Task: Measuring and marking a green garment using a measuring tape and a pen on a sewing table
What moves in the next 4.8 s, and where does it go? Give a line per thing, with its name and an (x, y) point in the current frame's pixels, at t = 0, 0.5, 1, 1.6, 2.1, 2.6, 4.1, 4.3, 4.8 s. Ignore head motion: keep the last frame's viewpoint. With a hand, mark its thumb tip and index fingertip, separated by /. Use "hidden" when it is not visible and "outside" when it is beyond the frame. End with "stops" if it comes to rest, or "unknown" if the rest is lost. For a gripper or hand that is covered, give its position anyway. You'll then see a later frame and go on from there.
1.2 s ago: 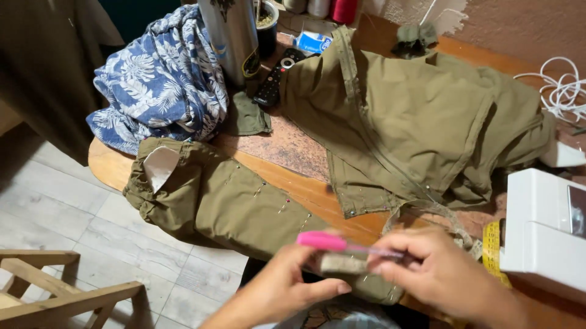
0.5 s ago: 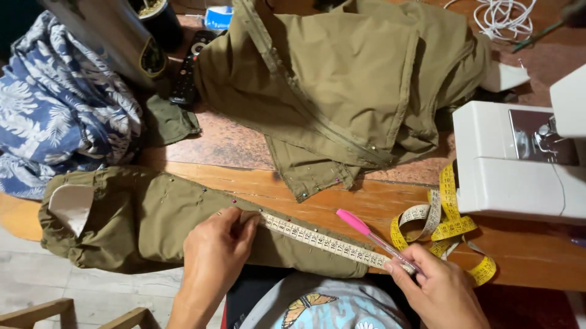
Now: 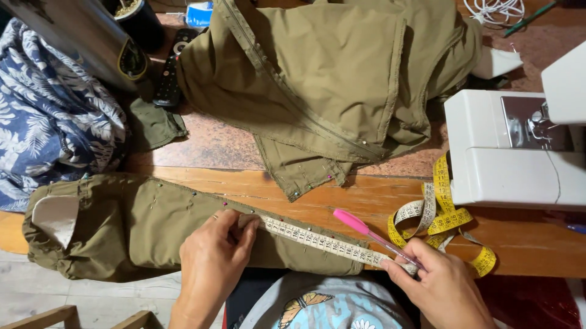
pink pen: (375, 238) (383, 244) (383, 247) (388, 246) (496, 143) (278, 177) (292, 212) (285, 215) (228, 185)
yellow and white measuring tape: (403, 219) (407, 219) (406, 221) (403, 225) (367, 243) (363, 241) (381, 233) (382, 231) (271, 224)
left hand: (255, 223)/(235, 238) (265, 223)/(248, 237) (265, 222)/(252, 232) (325, 288)/(295, 228) (306, 303)/(285, 233) (307, 294)/(282, 236) (298, 295)/(272, 238) (297, 294)/(271, 242) (248, 293)/(240, 273)
right hand: (386, 267)/(404, 268) (395, 268)/(417, 271) (397, 271)/(423, 276) (398, 272)/(423, 277) (467, 226)/(461, 222) (241, 208)/(249, 206) (303, 244)/(312, 233) (299, 235)/(310, 229) (241, 210)/(246, 210)

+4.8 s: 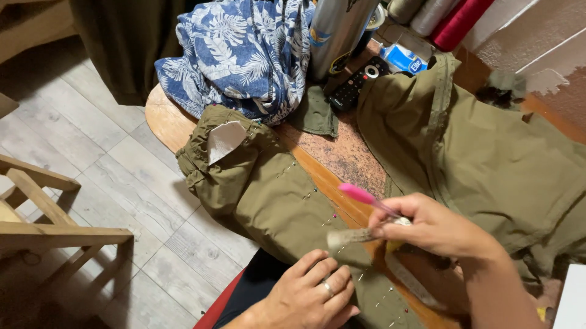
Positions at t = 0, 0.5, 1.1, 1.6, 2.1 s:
pink pen: (374, 203) (346, 190) stops
yellow and white measuring tape: (396, 260) (395, 246) stops
left hand: (362, 309)/(351, 284) (347, 280)/(338, 253) (348, 273)/(339, 240) stops
right hand: (373, 230)/(374, 233) (353, 219)/(360, 219) (357, 217)/(361, 218) (362, 218)/(362, 219) (366, 219)/(364, 219)

